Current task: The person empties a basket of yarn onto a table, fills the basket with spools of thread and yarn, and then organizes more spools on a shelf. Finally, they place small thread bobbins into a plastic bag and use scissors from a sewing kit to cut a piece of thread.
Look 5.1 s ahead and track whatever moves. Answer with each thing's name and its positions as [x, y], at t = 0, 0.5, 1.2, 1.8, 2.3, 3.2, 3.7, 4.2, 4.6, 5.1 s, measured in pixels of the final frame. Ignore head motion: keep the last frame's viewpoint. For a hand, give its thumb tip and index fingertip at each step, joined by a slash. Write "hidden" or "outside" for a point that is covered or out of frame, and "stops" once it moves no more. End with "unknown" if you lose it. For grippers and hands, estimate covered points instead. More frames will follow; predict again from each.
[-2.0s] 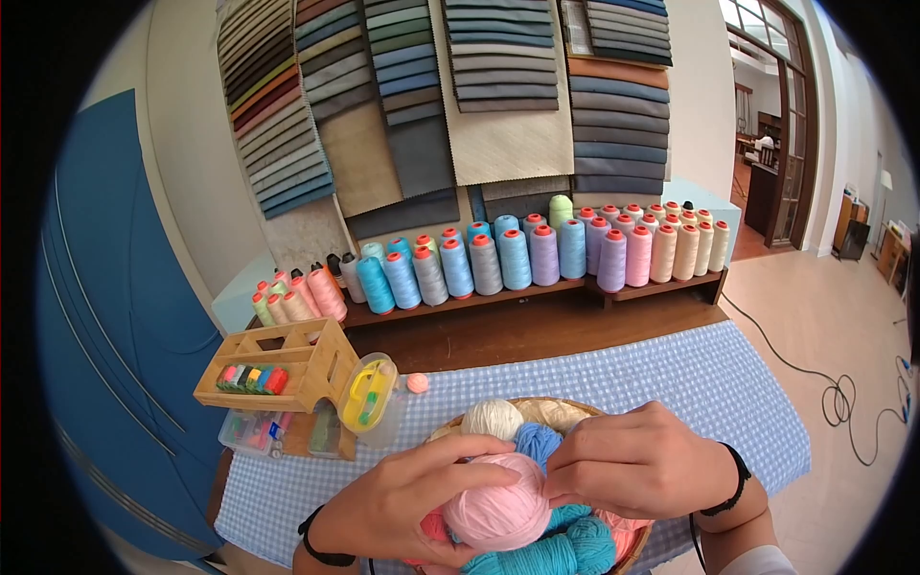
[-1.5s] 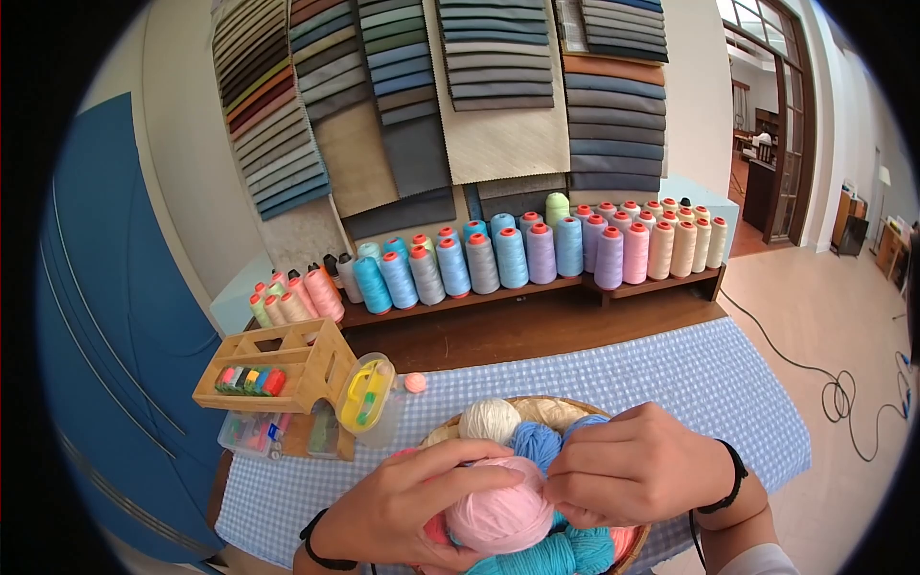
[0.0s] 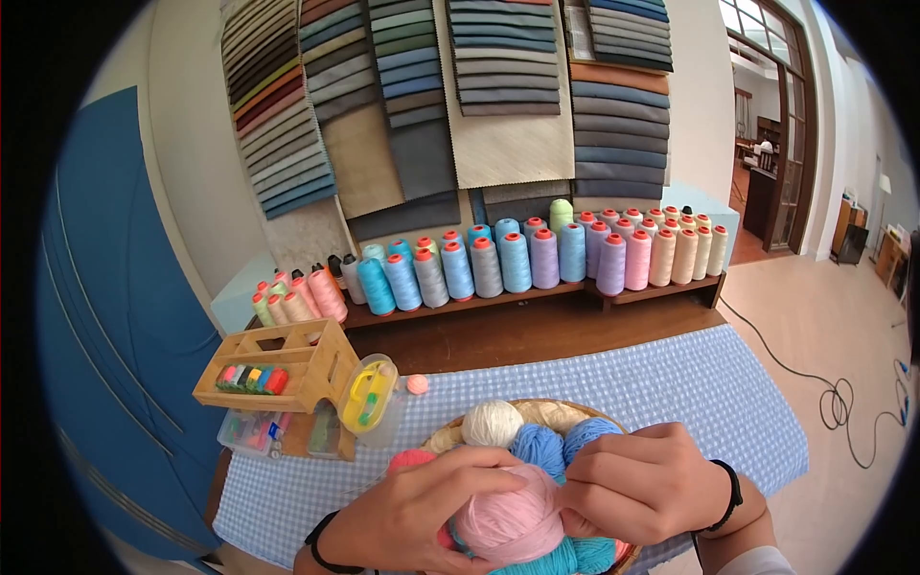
light pink yarn ball: [510, 515] [501, 498] [507, 518] [502, 499] [470, 459] [484, 470] stops
small peach yarn ball: [417, 384] [417, 384] [417, 384] [417, 384] [417, 384] hidden hidden hidden [401, 350] [428, 563]
left hand: [495, 556]/[519, 482] [494, 549]/[504, 467] [490, 557]/[519, 491] [502, 556]/[498, 470] [462, 486]/[454, 403] [331, 421]/[330, 382] [305, 409]/[306, 382] [311, 410]/[312, 383] [324, 417]/[326, 384] [342, 426]/[345, 394]
right hand: [563, 503]/[570, 489] [582, 491]/[571, 473] [577, 503]/[561, 489] [582, 493]/[578, 473] [571, 477]/[567, 403] [435, 458]/[411, 400] [443, 385]/[418, 392] [425, 388]/[419, 377] [404, 375]/[396, 343] [423, 566]/[413, 554]

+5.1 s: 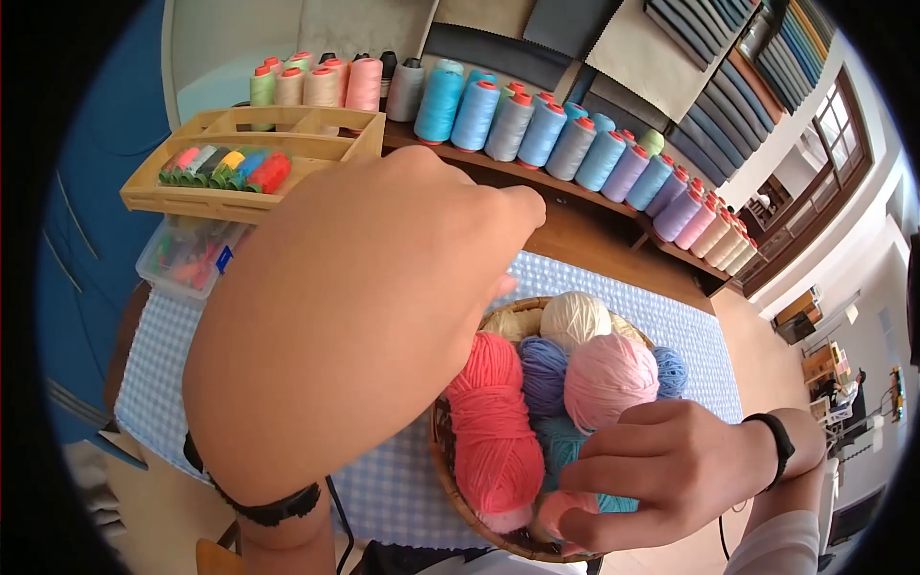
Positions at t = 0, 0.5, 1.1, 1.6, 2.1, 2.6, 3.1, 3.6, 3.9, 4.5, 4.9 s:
small peach yarn ball: [566, 517] [658, 435] [727, 343] stops
wicker basket of yarn: [558, 428] [558, 428] [558, 428] [558, 428] [563, 414] [572, 411] [683, 359] [714, 336] [712, 337] stops
left hand: [461, 275]/[485, 218] [466, 279]/[494, 220] [461, 307]/[496, 234] [472, 275]/[464, 246] [492, 260]/[470, 252] [502, 282]/[482, 263] [507, 288]/[485, 261] [505, 294]/[491, 268] [509, 293]/[496, 271] [505, 301]/[498, 274] [534, 319]/[524, 299]
right hand: [570, 524]/[572, 511] [561, 512]/[542, 509] [611, 480]/[626, 459] [716, 463]/[705, 469] [656, 513]/[624, 494] [658, 491]/[641, 479] [736, 425]/[719, 412] [749, 387]/[736, 383] [745, 385]/[733, 380] [746, 377]/[734, 381] [758, 371]/[732, 374]

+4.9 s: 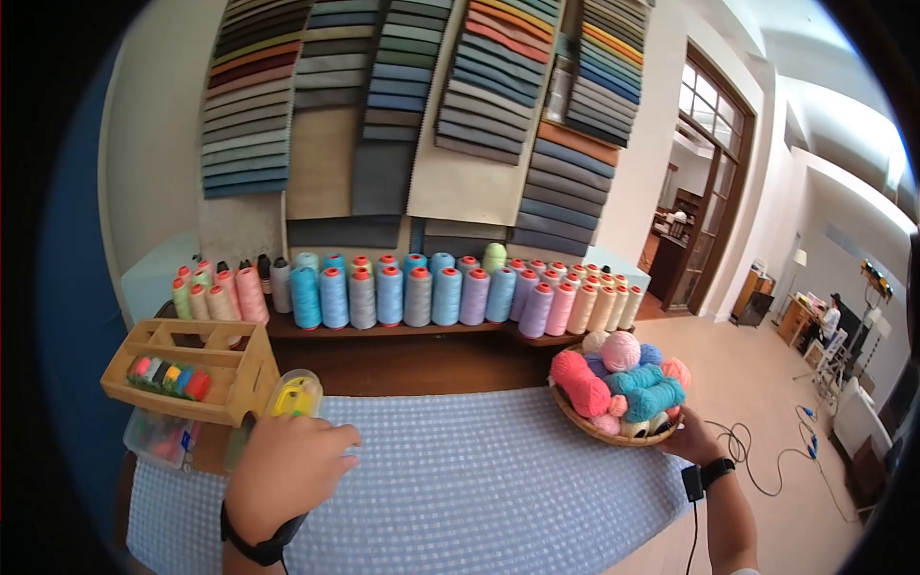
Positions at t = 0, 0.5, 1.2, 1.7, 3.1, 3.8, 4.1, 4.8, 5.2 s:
wicker basket of yarn: [618, 395] [585, 406] stops
bunch of two blue spools and one purple spool: [473, 298] [473, 298] [473, 298] [477, 299] [502, 398] [518, 410] stops
left hand: [355, 462]/[349, 450] [388, 486]/[390, 471] [381, 503]/[374, 493] [371, 503]/[367, 491] [354, 502]/[340, 485] [366, 502]/[349, 483] [366, 501]/[355, 484] [344, 487]/[349, 489] [339, 487]/[345, 490]
right hand: [682, 401]/[660, 415] [632, 335]/[636, 319] [470, 288]/[484, 260] [450, 267]/[478, 274] [517, 385]/[504, 372] [531, 384]/[522, 368] [456, 318]/[457, 292] [361, 256]/[369, 253] [367, 267]/[365, 257]

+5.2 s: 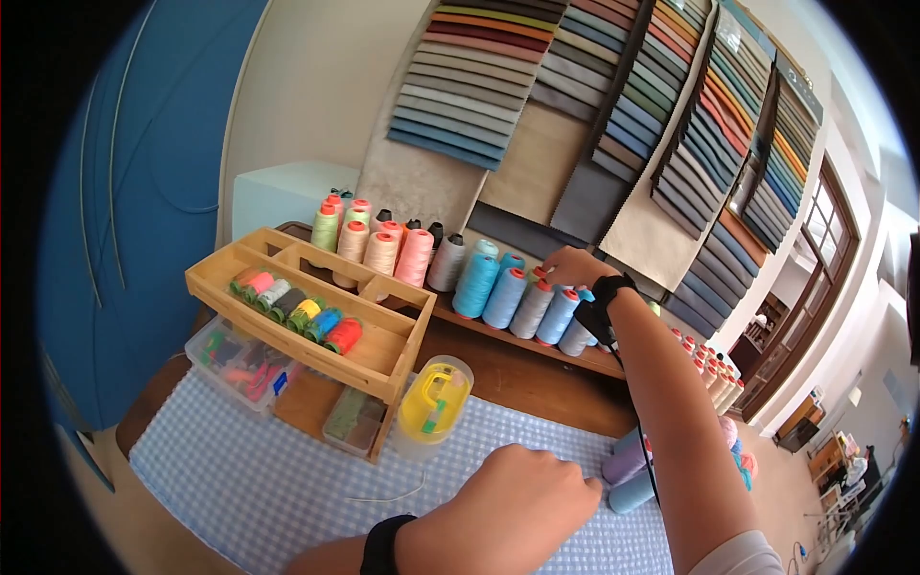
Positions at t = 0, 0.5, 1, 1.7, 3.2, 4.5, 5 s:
bunch of gray, green and two blue spools: [546, 309] [546, 311] [546, 312] [559, 338] [588, 436] stops
light blue thread spool: [505, 298] [505, 298] [505, 298] [505, 298] [505, 298] [589, 413] [646, 424]
left hand: [547, 505]/[543, 508] [551, 510]/[545, 512] [553, 510]/[544, 512] [550, 515]/[544, 515] [522, 475]/[521, 449] [546, 389]/[519, 367] [551, 339]/[527, 325]
right hand: [549, 281]/[543, 269] [554, 287]/[551, 278] [552, 288]/[549, 282] [576, 314]/[568, 309] [692, 408]/[690, 408] [780, 424]/[778, 432] [778, 421]/[775, 429]

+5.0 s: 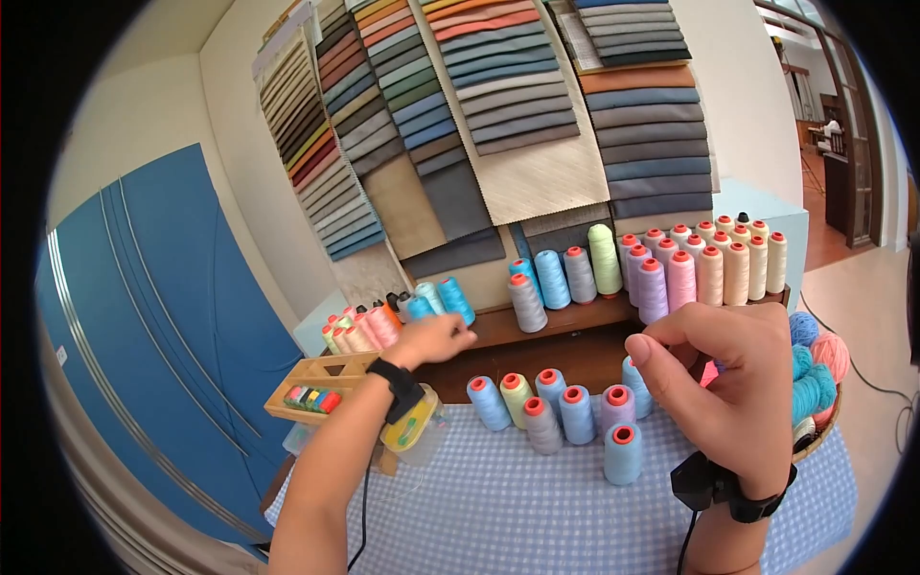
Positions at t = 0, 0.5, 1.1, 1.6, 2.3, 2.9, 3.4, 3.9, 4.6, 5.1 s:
bunch of two turquoise spools and one mint spool: [438, 302] [438, 302] [439, 311] [440, 312] [436, 325] [486, 461] [546, 471] stops
left hand: [472, 337]/[457, 334] [409, 288]/[423, 275] [417, 291]/[445, 280] [404, 303]/[445, 286] [405, 302]/[429, 295] [448, 433]/[484, 425] [527, 462]/[546, 438] [531, 468]/[529, 453] [506, 282]/[511, 272] [511, 277]/[526, 257]
right hand: [639, 344]/[652, 357] [630, 340]/[647, 352] [601, 342]/[615, 352] [590, 358]/[603, 360] [591, 373]/[618, 376] [598, 376]/[612, 378] [607, 392]/[629, 389] [599, 393]/[617, 390] [673, 298]/[682, 317] [687, 280]/[692, 300]

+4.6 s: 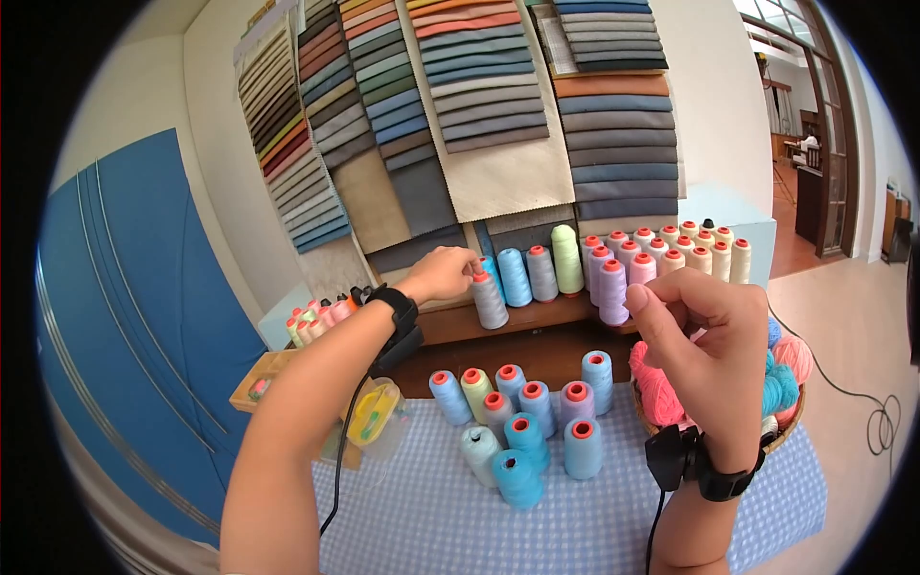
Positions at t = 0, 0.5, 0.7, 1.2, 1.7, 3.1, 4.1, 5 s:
pair of gray and turquoise spools: [489, 295] [494, 290] [495, 292] [459, 308] [379, 376] [414, 414] [477, 393] [477, 393]
pair of sky blue and gray spools: [529, 276] [529, 276] [529, 276] [529, 276] [529, 276] [529, 276] [530, 276] [509, 284]
left hand: [469, 278]/[474, 269] [474, 273]/[490, 255] [476, 281]/[495, 254] [436, 292]/[441, 269] [370, 357]/[379, 334] [412, 399]/[415, 372] [514, 277]/[532, 247] [510, 278]/[504, 261]
right hand: [628, 296]/[638, 314] [643, 279]/[649, 298] [631, 286]/[640, 305] [598, 307]/[611, 325] [560, 339]/[578, 348] [551, 361]/[574, 368] [670, 268]/[674, 285] [652, 278]/[657, 299]

